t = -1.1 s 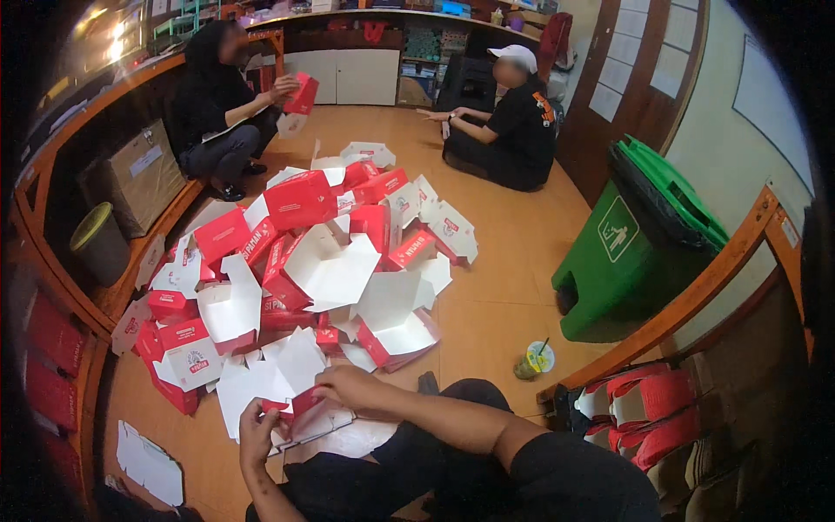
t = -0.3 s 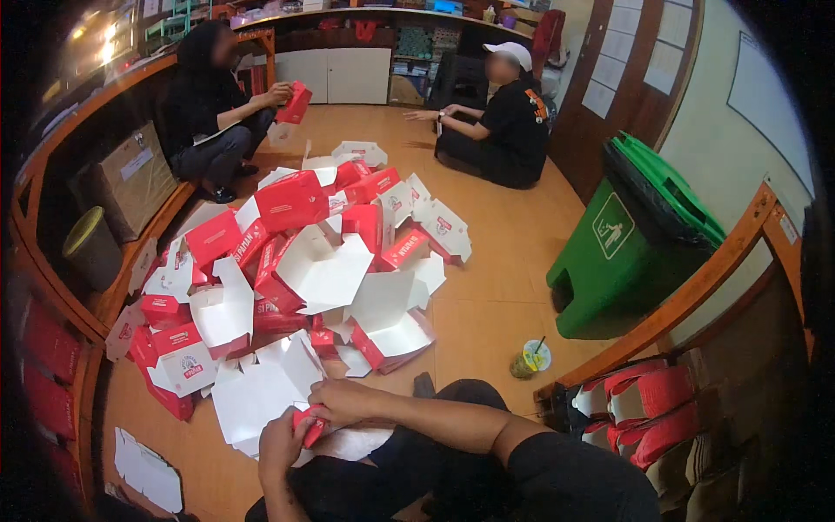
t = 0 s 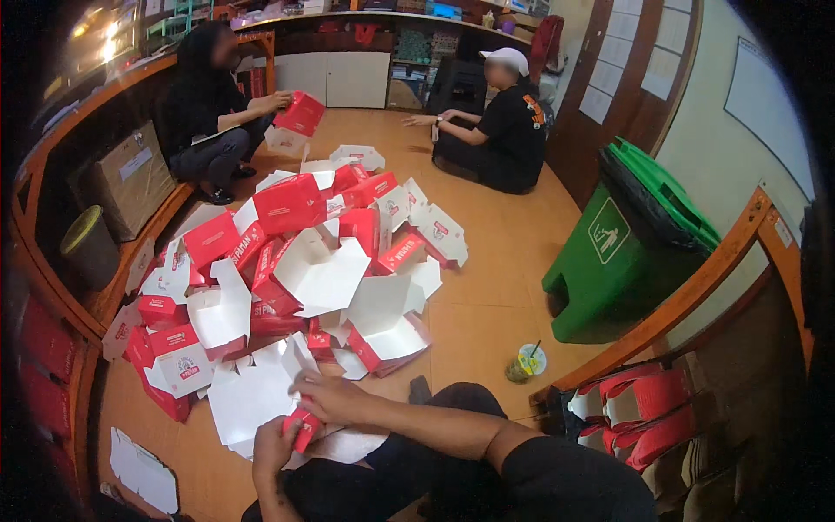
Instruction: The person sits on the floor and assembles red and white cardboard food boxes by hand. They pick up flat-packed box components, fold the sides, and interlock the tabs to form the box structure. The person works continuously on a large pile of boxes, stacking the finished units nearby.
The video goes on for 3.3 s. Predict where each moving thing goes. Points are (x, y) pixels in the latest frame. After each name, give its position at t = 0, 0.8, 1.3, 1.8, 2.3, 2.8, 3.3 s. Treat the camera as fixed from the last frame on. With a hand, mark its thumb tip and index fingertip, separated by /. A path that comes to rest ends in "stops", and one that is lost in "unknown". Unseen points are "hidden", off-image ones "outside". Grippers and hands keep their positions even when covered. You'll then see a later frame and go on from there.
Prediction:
red and white cardboard food box: (295, 410) (292, 405) (294, 401) (281, 383) (298, 397) (356, 266) (342, 177)
left hand: (301, 422)/(296, 431) (285, 414)/(283, 427) (287, 416)/(283, 429) (266, 407)/(253, 399) (245, 405)/(260, 396) (255, 403)/(265, 386) (257, 400)/(267, 391)
right hand: (307, 403)/(302, 396) (303, 386)/(301, 373) (301, 391)/(302, 382) (304, 384)/(305, 382) (314, 357)/(304, 368) (381, 290)/(372, 297) (444, 274)/(441, 271)

